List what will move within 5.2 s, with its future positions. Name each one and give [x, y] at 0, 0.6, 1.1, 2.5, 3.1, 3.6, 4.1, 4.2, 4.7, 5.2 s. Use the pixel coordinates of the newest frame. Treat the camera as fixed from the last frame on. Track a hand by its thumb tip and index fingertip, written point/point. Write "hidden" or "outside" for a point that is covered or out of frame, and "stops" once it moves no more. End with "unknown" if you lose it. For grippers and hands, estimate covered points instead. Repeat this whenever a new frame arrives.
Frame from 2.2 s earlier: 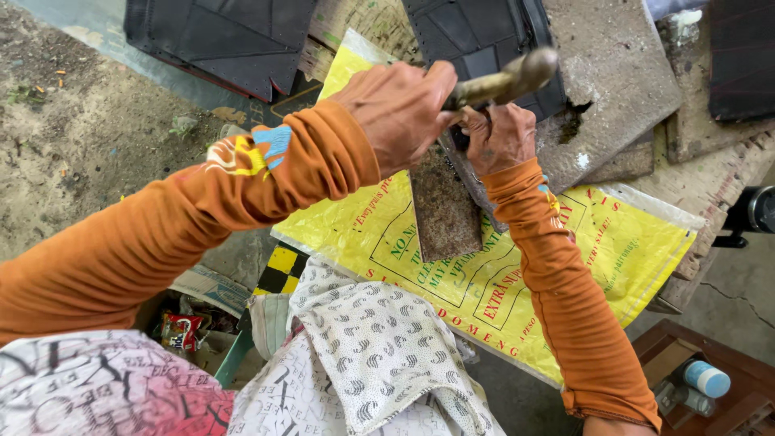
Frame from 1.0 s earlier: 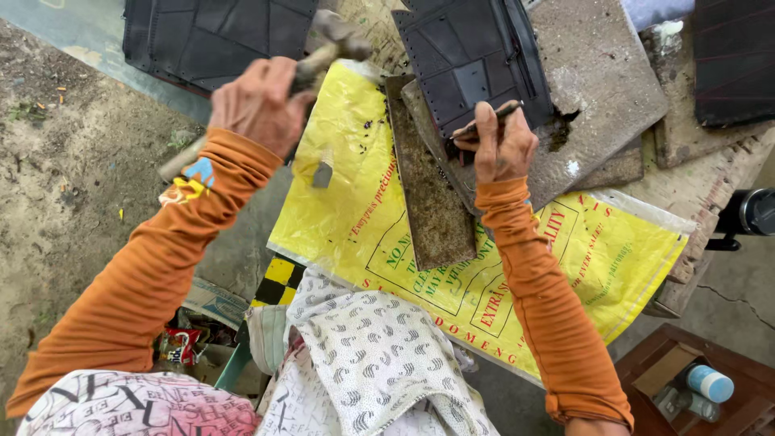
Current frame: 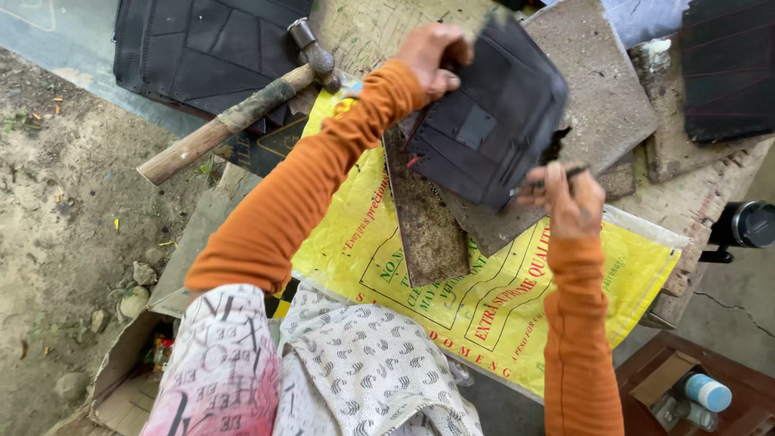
ball-peen hammer with wooden handle: [252, 109] [252, 109] [252, 109] [252, 109] [252, 109] [235, 119] [246, 106] [256, 101] [403, 128] [375, 126]
slim metal hole punch: [551, 179] [500, 191] [507, 175] [466, 143] [452, 139] [445, 135] stops
black patchwork leather panel with zipper: [489, 115] [503, 130] [494, 129] [491, 122] [491, 130] stops
left hand: [454, 76]/[462, 56] [423, 140]/[436, 108] [441, 112]/[457, 65] [429, 122]/[448, 98] [406, 91]/[415, 70] [289, 96]/[274, 73] [283, 99]/[276, 74] [298, 90]/[284, 71] [425, 140]/[411, 109] [415, 131]/[382, 112]
right hand: [555, 166]/[541, 173] [505, 183]/[495, 183] [513, 165]/[507, 170] [464, 135]/[465, 136] [445, 132]/[444, 141] [438, 127]/[440, 137] [436, 124]/[440, 133] stops

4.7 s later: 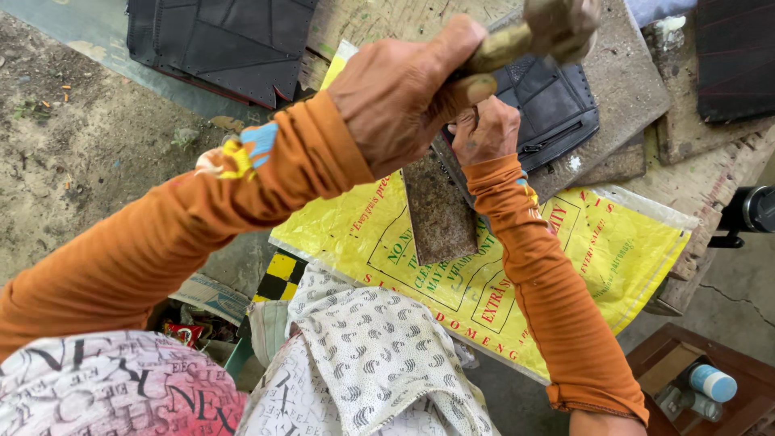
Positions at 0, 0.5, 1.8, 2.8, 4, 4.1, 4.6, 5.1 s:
ball-peen hammer with wooden handle: [460, 65] [422, 72] [409, 71] [438, 66] [409, 73] [412, 82] [405, 85] [431, 73]
slim metal hole punch: [472, 102] [473, 101] [475, 101] [469, 109] [479, 111] [481, 112] [480, 119] [473, 117]
left hand: [464, 98]/[452, 65] [450, 92]/[417, 71] [431, 90]/[397, 71] [456, 88]/[429, 62] [434, 93]/[401, 75] [430, 103]/[398, 85] [426, 105]/[392, 87] [460, 89]/[429, 67]
right hand: [458, 95]/[460, 102] [463, 92]/[464, 104] [464, 95]/[470, 107] [458, 101]/[463, 113] [469, 102]/[476, 114] [473, 103]/[478, 113] [471, 113]/[473, 120] [459, 109]/[464, 120]

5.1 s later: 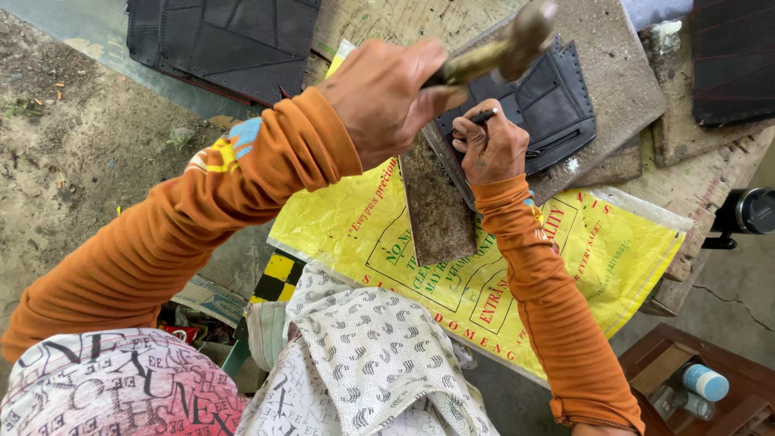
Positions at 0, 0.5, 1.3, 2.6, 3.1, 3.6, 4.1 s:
ball-peen hammer with wooden handle: [436, 76] [436, 115] [458, 67] [435, 95] [488, 66] [430, 103] [406, 26]
slim metal hole punch: [476, 120] [476, 124] [477, 129] [481, 136] [481, 137] [502, 136] [494, 114]
black patchwork leather panel with zipper: [518, 107] [518, 107] [518, 107] [518, 107] [518, 107] [518, 107] [503, 72]
left hand: [465, 92]/[434, 71] [452, 131]/[426, 109] [482, 89]/[453, 71] [450, 116]/[425, 95] [495, 90]/[477, 70] [448, 120]/[422, 108] [444, 67]/[411, 25]
right hand: [462, 112]/[467, 123] [464, 116]/[469, 118] [462, 122]/[471, 131] [465, 129]/[475, 138] [466, 130]/[477, 137] [492, 129]/[496, 139] [490, 104]/[488, 114]

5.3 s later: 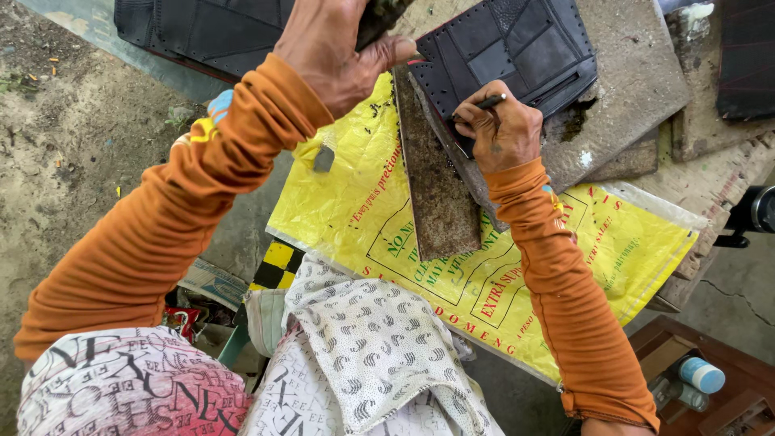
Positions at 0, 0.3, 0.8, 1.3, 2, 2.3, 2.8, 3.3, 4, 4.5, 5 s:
ball-peen hammer with wooden handle: [372, 24] [414, 47] [455, 19] [394, 56] [388, 38] [374, 34] [463, 67] [508, 13] [437, 79] [474, 77] [448, 96]
slim metal hole punch: [480, 105] [477, 106] [480, 107] [501, 103] [491, 111] [487, 111] [484, 109] [488, 109] [494, 111] [489, 113] [485, 115]
left hand: [413, 46]/[386, 5] [444, 76]/[417, 54] [520, 59]/[504, 39] [430, 81]/[387, 60] [426, 72]/[386, 36] [407, 60]/[387, 20] [475, 99]/[440, 81] [541, 54]/[535, 30] [450, 104]/[420, 76] [478, 112]/[449, 84] [476, 107]/[448, 84]
right hand: [467, 97]/[471, 109] [459, 100]/[468, 108] [463, 100]/[466, 102] [492, 93]/[493, 104] [483, 102]/[483, 113] [478, 103]/[479, 113] [468, 103]/[478, 111] [468, 106]/[474, 109] [481, 108]/[482, 110] [473, 109]/[482, 115] [471, 110]/[478, 117]

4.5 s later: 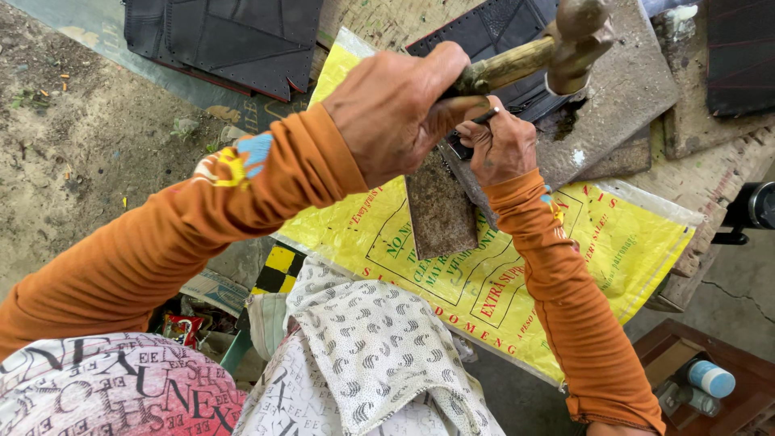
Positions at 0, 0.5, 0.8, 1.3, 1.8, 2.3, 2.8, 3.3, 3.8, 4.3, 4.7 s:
ball-peen hammer with wooden handle: [460, 81] [438, 100] [494, 13] [395, 114] [393, 115] [394, 116] [396, 116] [472, 83] [501, 69] [413, 120] [408, 115]
slim metal hole punch: [481, 117] [477, 119] [480, 119] [493, 131] [499, 128] [495, 126] [486, 132] [486, 127] [488, 130] [491, 132] [500, 128]
left hand: [466, 115]/[437, 89] [463, 111]/[436, 89] [487, 72]/[476, 53] [406, 132]/[378, 119] [404, 134]/[378, 120] [406, 134]/[379, 121] [414, 131]/[386, 119] [494, 102]/[462, 83] [497, 109]/[474, 83] [424, 131]/[396, 122] [416, 131]/[388, 122]
right hand: [465, 114]/[474, 120] [462, 115]/[470, 121] [469, 114]/[472, 122] [473, 132]/[474, 139] [489, 122]/[490, 133] [481, 120]/[484, 132] [470, 124]/[477, 134] [469, 124]/[479, 133] [470, 125]/[479, 132] [478, 124]/[489, 133] [488, 126]/[492, 136]

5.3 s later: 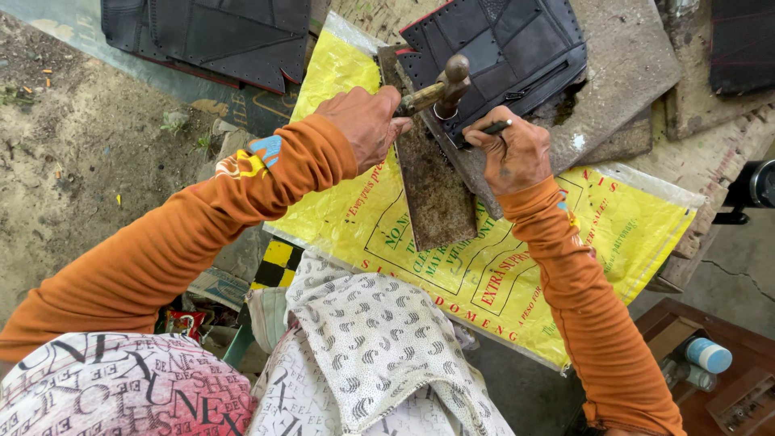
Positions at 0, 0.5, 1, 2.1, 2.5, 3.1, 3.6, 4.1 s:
ball-peen hammer with wooden handle: [397, 108] [401, 109] [466, 110] [499, 103] [313, 86] [249, 138] stops
slim metal hole punch: [488, 130] [486, 132] [486, 126] [482, 128] [509, 109] [767, 34] [550, 83] [447, 46]
black patchwork leather panel with zipper: [496, 56] [496, 56] [496, 56] [496, 56] [496, 56] [547, 109] [416, 96] [258, 29]
left hand: [409, 123]/[380, 115] [415, 120]/[384, 110] [476, 120]/[447, 99] [493, 117]/[471, 88] [351, 90]/[334, 73] [527, 91]/[553, 82] [348, 78]/[354, 62] [182, 59]/[180, 25]
right hand: [472, 125]/[477, 133] [471, 125]/[478, 132] [470, 125]/[479, 126] [470, 129]/[472, 121] [501, 113]/[502, 117] outside/[710, 11] [586, 67]/[534, 81] outside/[432, 9]

